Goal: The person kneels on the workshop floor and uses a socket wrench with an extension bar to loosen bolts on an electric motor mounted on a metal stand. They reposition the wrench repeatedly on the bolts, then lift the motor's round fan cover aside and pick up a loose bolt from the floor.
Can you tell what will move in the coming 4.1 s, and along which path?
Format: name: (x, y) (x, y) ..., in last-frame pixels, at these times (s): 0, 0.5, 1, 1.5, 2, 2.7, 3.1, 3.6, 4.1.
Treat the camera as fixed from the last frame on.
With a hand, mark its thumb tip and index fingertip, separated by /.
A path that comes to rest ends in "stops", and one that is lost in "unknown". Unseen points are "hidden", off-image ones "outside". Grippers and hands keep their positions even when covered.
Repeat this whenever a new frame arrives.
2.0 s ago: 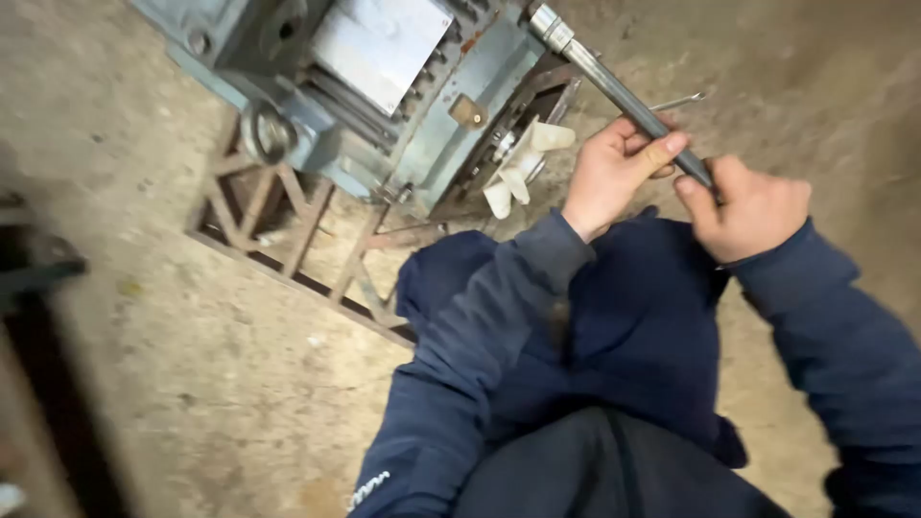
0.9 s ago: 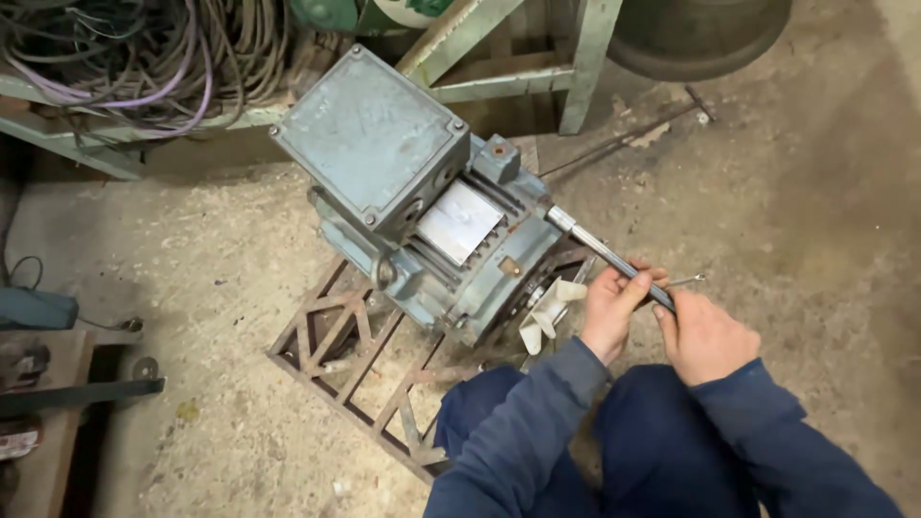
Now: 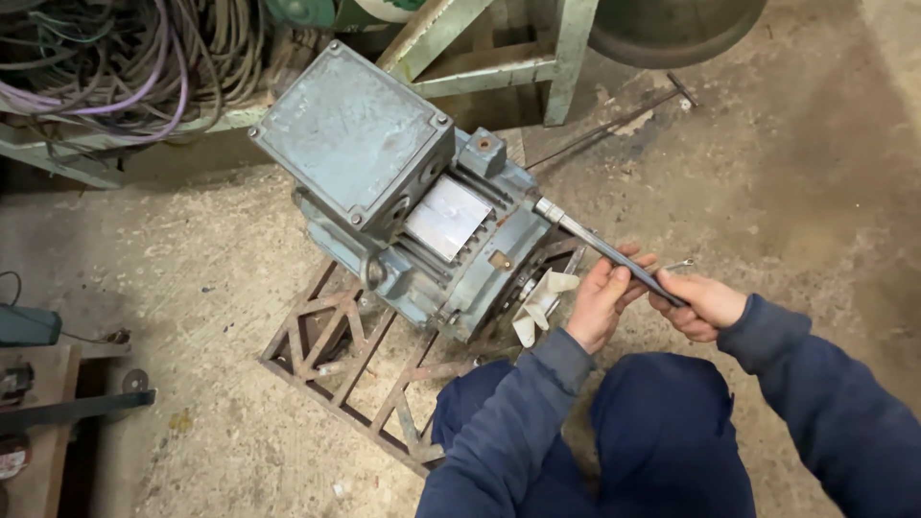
steel extension bar with socket: (612, 255) (602, 256) (603, 265) (613, 273) (610, 286) (602, 290) (609, 284) (623, 247) (641, 244)
left hand: (623, 271)/(634, 253) (625, 281)/(639, 260) (625, 292)/(637, 275) (614, 289)/(622, 262) (609, 295)/(617, 266) (606, 303)/(617, 278) (629, 316)/(635, 306) (668, 273)/(668, 266) (670, 284)/(659, 272)
right hand: (664, 279)/(663, 309) (658, 292)/(659, 323) (647, 311)/(670, 314) (656, 313)/(666, 301) (654, 318)/(658, 336) (664, 320)/(649, 352) (661, 330)/(672, 343) (680, 306)/(670, 293) (695, 293)/(719, 306)

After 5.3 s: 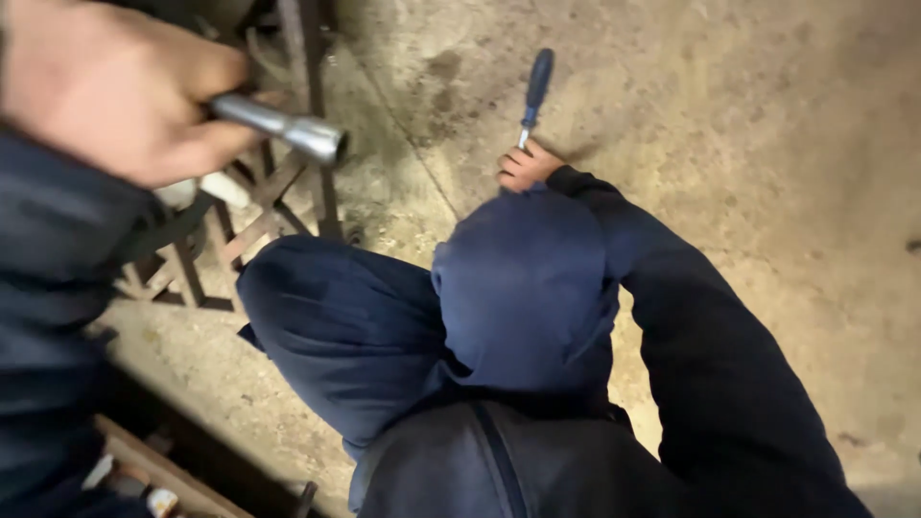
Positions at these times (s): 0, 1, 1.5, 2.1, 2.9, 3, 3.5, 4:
steel extension bar with socket: (187, 98) (349, 271) (307, 227) (310, 236) (252, 252) (251, 254) (246, 252) (245, 170)
ratchet wrench with blue handle: (531, 112) (553, 141) (581, 178) (530, 227) (483, 280) (490, 276) (484, 262) (455, 221)
left hand: (257, 116)/(216, 109) (404, 266)/(371, 276) (389, 221)/(348, 234) (390, 268)/(373, 259) (357, 261)/(333, 267) (355, 263)/(333, 268) (341, 245)/(308, 266) (341, 214)/(325, 205)
right hand: (502, 175)/(506, 173) (541, 92)/(514, 99) (607, 211)/(567, 113) (505, 370)/(446, 292) (451, 279)/(426, 251) (459, 266)/(428, 247) (471, 234)/(426, 223) (459, 298)/(389, 245)

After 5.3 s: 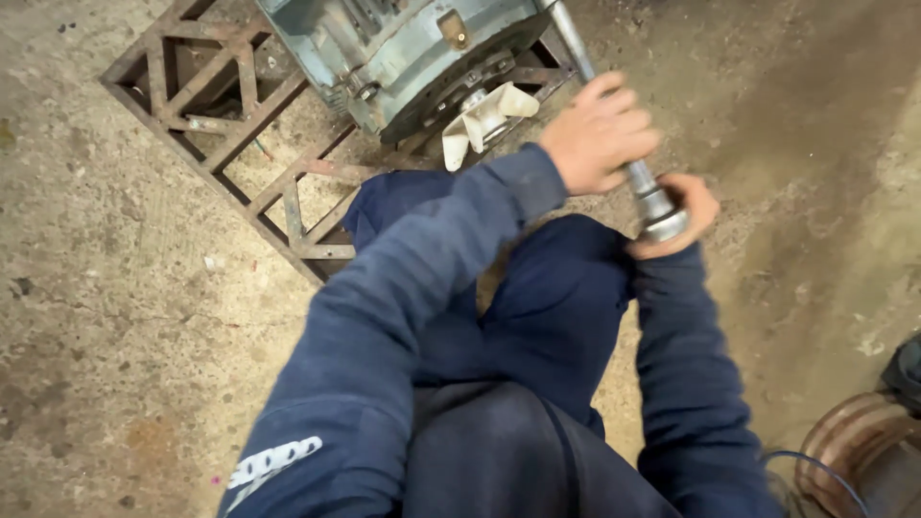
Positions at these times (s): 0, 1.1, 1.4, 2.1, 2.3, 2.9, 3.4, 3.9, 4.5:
steel extension bar with socket: (604, 104) (590, 101) (588, 104) (607, 112) (615, 112) (618, 122) (614, 117) stops
ratchet wrench with blue handle: (668, 219) (576, 239) (766, 170) (771, 163) (672, 246) (685, 213) (718, 193) (597, 255) (593, 292)
left hand: (630, 162)/(640, 148) (654, 168)/(639, 159) (647, 172)/(641, 160) (639, 168)/(662, 162) (648, 166)/(674, 157) (648, 175)/(665, 174) (636, 167)/(658, 166) (638, 156)/(658, 154) (638, 161)/(646, 163)
right hand: (631, 215)/(645, 186) (644, 222)/(624, 211) (644, 190)/(670, 193) (661, 193)/(675, 194) (640, 224)/(656, 220) (642, 213)/(685, 210) (628, 219)/(672, 211) (637, 236)/(640, 232) (635, 229)/(665, 221)

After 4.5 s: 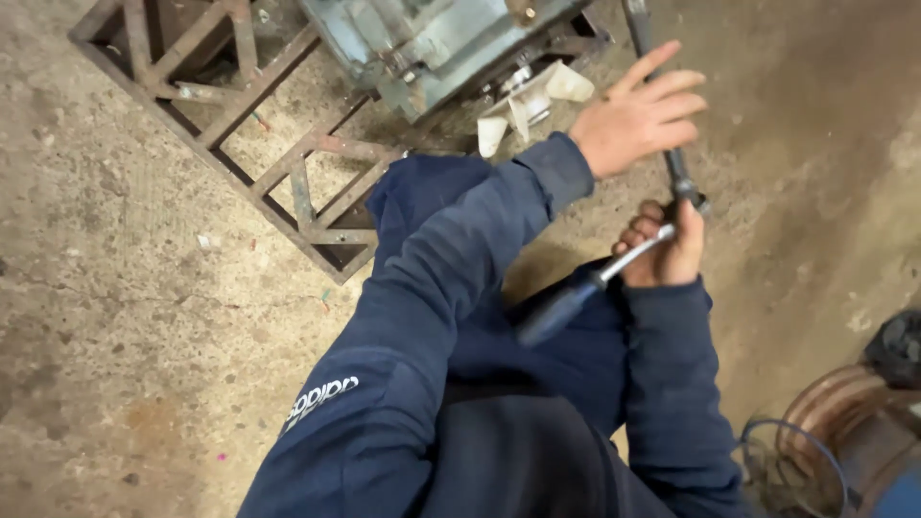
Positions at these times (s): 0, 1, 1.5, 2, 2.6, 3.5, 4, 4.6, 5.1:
steel extension bar with socket: (653, 78) (660, 89) (650, 105) (621, 122) (548, 209) (532, 213) (529, 218) (534, 245) (545, 232)
ratchet wrench with blue handle: (610, 270) (716, 196) (701, 227) (688, 226) (661, 244) (675, 205) (657, 236) (660, 291) (718, 304)
left hand: (670, 133)/(680, 135) (672, 129)/(695, 130) (669, 134)/(697, 132) (658, 172)/(668, 173) (596, 242)/(593, 245) (472, 225)/(468, 203) (476, 217)/(478, 209) (535, 267)/(537, 261) (553, 241)/(556, 245)
right hand: (663, 208)/(693, 200) (664, 192)/(715, 189) (643, 218)/(692, 210) (637, 236)/(689, 220) (637, 331)/(625, 286) (615, 262)/(606, 258) (597, 299)/(587, 273) (599, 348)/(607, 310) (665, 366)/(675, 325)

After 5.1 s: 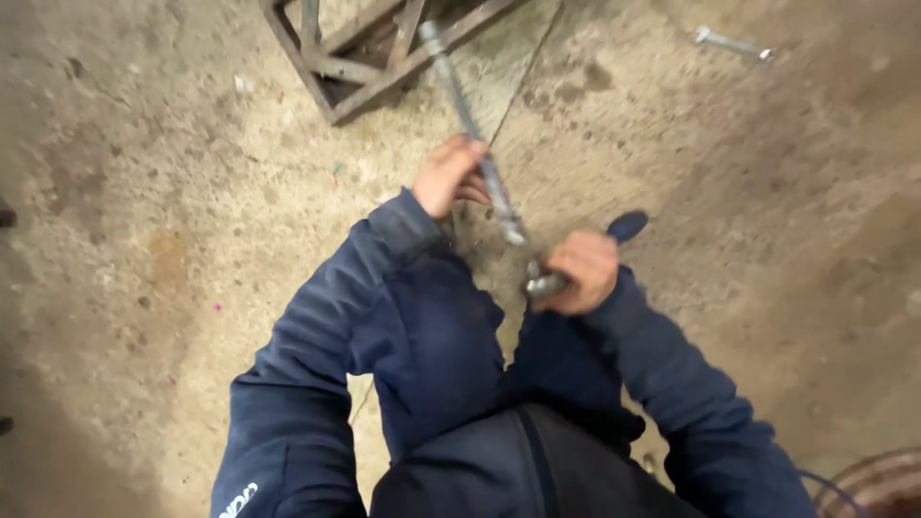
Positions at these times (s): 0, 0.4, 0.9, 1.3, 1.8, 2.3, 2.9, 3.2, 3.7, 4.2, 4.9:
steel extension bar with socket: (472, 132) (438, 120) (505, 123) (519, 101) (505, 103) (497, 101) (481, 115) (476, 117) (476, 125) (468, 121) (474, 128)
ratchet wrench with blue handle: (587, 256) (601, 247) stops
left hand: (474, 144)/(485, 152) (440, 138)/(440, 128) (507, 124)/(498, 101) (538, 103)/(533, 91) (506, 112)/(525, 90) (496, 122)/(514, 102) (502, 128)/(505, 126) (480, 148)/(491, 122) (472, 140)/(484, 120) (472, 142)/(483, 120) (479, 145)/(476, 135)
right hand: (524, 306)/(549, 268) (542, 257)/(558, 237) (530, 203)/(534, 178) (512, 164)/(525, 128) (540, 147)/(504, 168) (541, 144)/(514, 189) (486, 164)/(479, 177) (515, 154)/(488, 198) (512, 161)/(487, 187) (519, 157)/(485, 203) (470, 155)/(486, 179)

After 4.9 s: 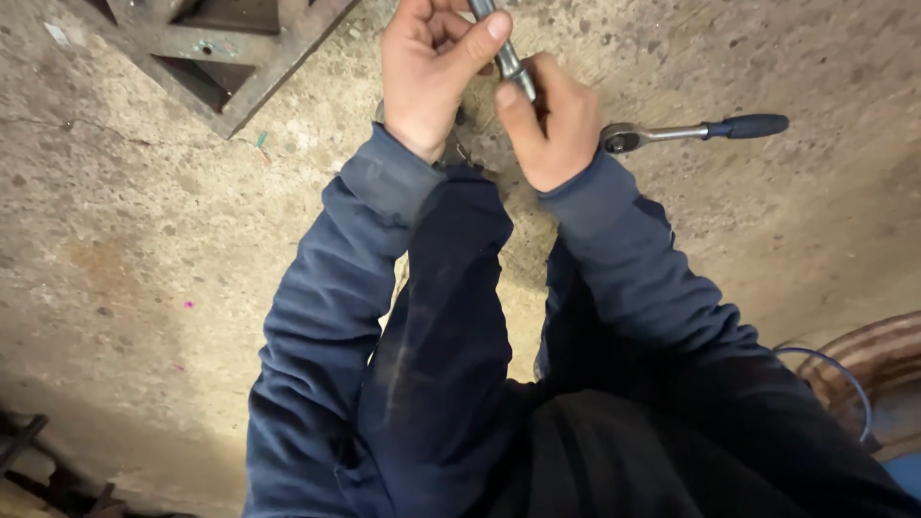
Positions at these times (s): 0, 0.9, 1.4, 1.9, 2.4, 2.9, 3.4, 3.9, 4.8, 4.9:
steel extension bar with socket: (481, 7) (514, 26) (515, 41) (527, 40) (518, 28) (532, 29) (466, 14) outside outside outside
left hand: (489, 31)/(476, 9) (501, 16)/(512, 16) (508, 27)/(518, 11) (516, 35)/(531, 19) (502, 26)/(521, 14) (523, 6)/outside (491, 104)/(499, 93) outside outside outside
right hand: (504, 84)/(515, 96) (523, 85)/(521, 93) (548, 56)/(509, 100) (571, 41)/(533, 109) (563, 36)/(511, 95) (566, 33)/(526, 96) (507, 151)/(492, 146) (593, 14)/(603, 22) outside outside/(652, 9)

